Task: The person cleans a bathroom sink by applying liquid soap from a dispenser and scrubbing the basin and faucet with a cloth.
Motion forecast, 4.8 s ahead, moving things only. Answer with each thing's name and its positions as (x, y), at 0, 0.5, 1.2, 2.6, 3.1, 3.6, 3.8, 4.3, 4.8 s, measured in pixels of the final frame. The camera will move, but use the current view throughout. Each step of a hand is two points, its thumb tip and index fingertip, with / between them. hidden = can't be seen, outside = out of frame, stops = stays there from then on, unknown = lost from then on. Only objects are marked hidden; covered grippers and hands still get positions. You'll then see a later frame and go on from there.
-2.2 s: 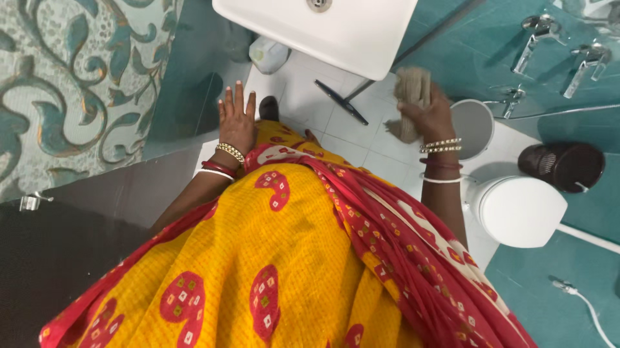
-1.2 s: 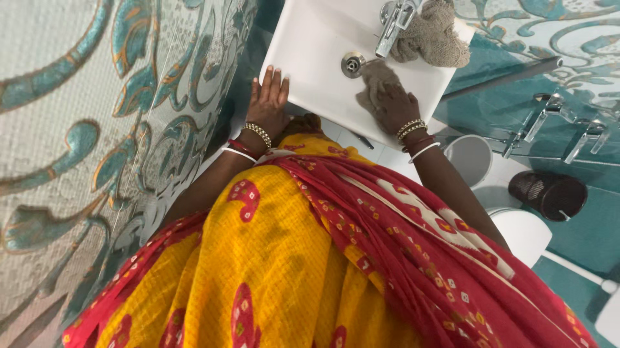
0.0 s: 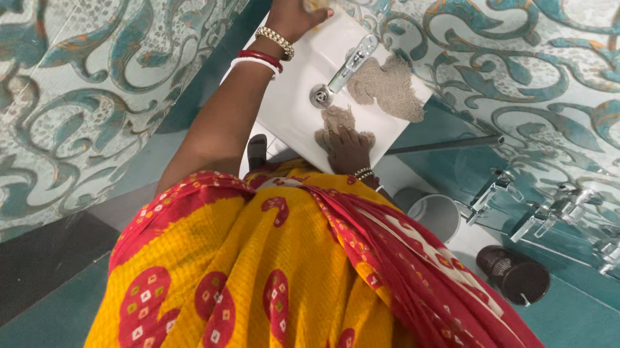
small beige scrubbing cloth: (339, 126) (334, 112) (329, 102) (345, 115) (337, 127) (330, 120) (328, 120) (327, 119) (293, 115)
clear pump bottle of yellow soap: (314, 8) (275, 79) (277, 103) (275, 88) (255, 118) stops
left hand: (329, 13)/outside (276, 55)/(260, 30) (281, 111)/(292, 79) (279, 97)/(287, 60) (274, 100)/(285, 62) (277, 96)/(285, 68) (277, 93)/(282, 59) (281, 91)/(282, 66) (280, 89)/(282, 58)
right hand: (333, 154)/(333, 135) (322, 139)/(321, 111) (321, 120)/(319, 90) (325, 120)/(345, 103) (321, 137)/(329, 118) (318, 140)/(323, 116) (316, 140)/(322, 116) (316, 138)/(319, 116) (279, 127)/(285, 107)

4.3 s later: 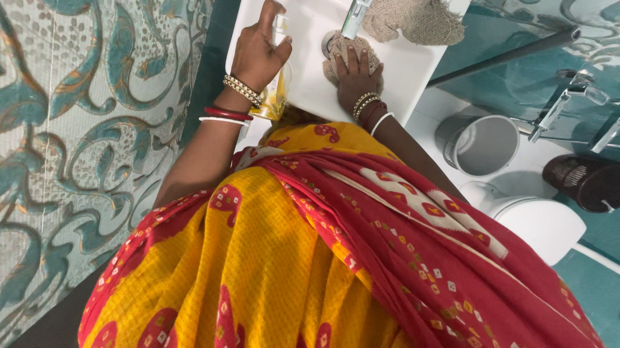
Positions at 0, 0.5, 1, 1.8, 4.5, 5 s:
small beige scrubbing cloth: (350, 57) (311, 65) (373, 44) (372, 24) (406, 35) outside
clear pump bottle of yellow soap: (273, 79) (270, 76) (272, 69) (285, 72) hidden hidden
left hand: (288, 40)/(280, 8) (285, 37)/outside (282, 37)/outside (295, 45)/(284, 4) unknown
right hand: (343, 83)/(340, 57) (300, 83)/(301, 58) (361, 62)/(370, 33) (353, 44)/(368, 6) (392, 62)/(396, 31) (309, 20)/outside

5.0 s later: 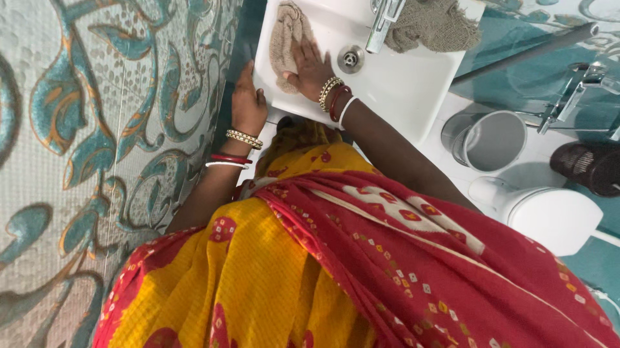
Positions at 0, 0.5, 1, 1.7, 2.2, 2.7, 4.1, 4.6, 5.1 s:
small beige scrubbing cloth: (289, 43) (348, 58) (277, 95) (340, 102) (281, 51) (377, 73) (325, 72) (324, 81) (330, 92)
chrome faucet lever: (393, 9) (393, 9) (393, 9) (393, 9) (393, 9) (393, 9) hidden (363, 12) hidden
left hand: (261, 91)/(250, 60) (269, 98)/(260, 69) (236, 83)/(249, 73) (243, 106)/(240, 98) (258, 98)/(253, 82) (302, 55)/(302, 25) unknown
right hand: (286, 75)/(298, 37) (323, 71)/(349, 52) (284, 124)/(276, 92) (344, 118)/(345, 105) (285, 84)/(291, 55) (368, 96)/(374, 68) (332, 101)/(326, 76) (332, 100)/(327, 74) (327, 99)/(326, 84)

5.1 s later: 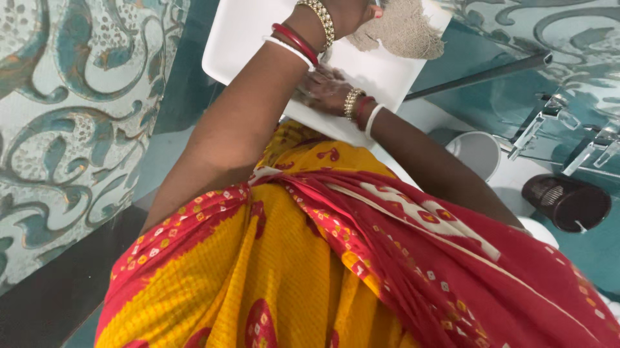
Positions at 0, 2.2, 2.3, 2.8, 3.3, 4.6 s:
small beige scrubbing cloth: (310, 89) hidden (324, 75) (293, 72) (291, 63) (260, 27)
right hand: (306, 96)/(307, 80) (286, 89)/(279, 64) (301, 101)/(290, 77) (286, 91)/(275, 68) (288, 91)/(278, 63) (240, 59)/(230, 26)

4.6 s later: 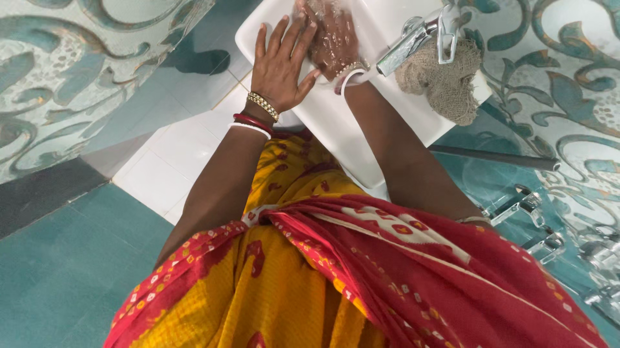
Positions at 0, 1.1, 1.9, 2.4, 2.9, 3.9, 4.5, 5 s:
small beige scrubbing cloth: (327, 27) (360, 119) (352, 52) (330, 43) (356, 110) (360, 74) (360, 87) (364, 87)
left hand: (319, 71)/(310, 23) (324, 75)/(318, 35) (323, 79)/(321, 40) (323, 83)/(320, 44) (323, 77)/(324, 46) (324, 79)/(324, 46) (319, 76)/(313, 43) unknown
right hand: (294, 49)/(298, 12) (339, 122)/(346, 103) (321, 74)/(336, 48) (301, 73)/(310, 41) (336, 122)/(334, 100) (331, 90)/(344, 64) (330, 107)/(339, 76) (333, 96)/(348, 77)

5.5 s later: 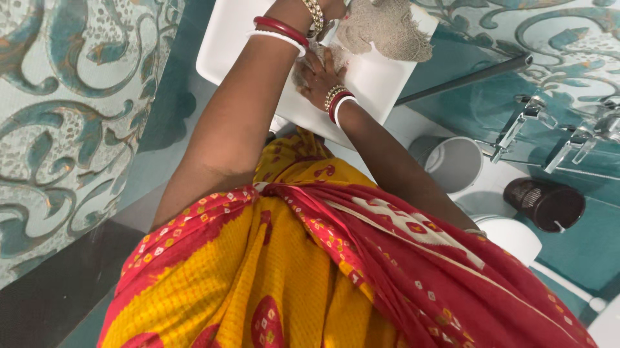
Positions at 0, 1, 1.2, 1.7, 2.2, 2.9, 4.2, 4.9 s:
small beige scrubbing cloth: (320, 64) (292, 78) (284, 88) (326, 95) (308, 81) (338, 76) (353, 78) (282, 27)
left hand: (355, 5)/(340, 2) (288, 77)/(298, 71) (300, 87)/(308, 79) (320, 97)/(353, 85) (327, 66)/(324, 65) (334, 67)/(351, 65) (343, 43)/(375, 55) (313, 72)/(309, 77)
right hand: (299, 91)/(300, 63) (295, 97)/(305, 60) (297, 107)/(298, 63) (365, 51)/(312, 48) unknown

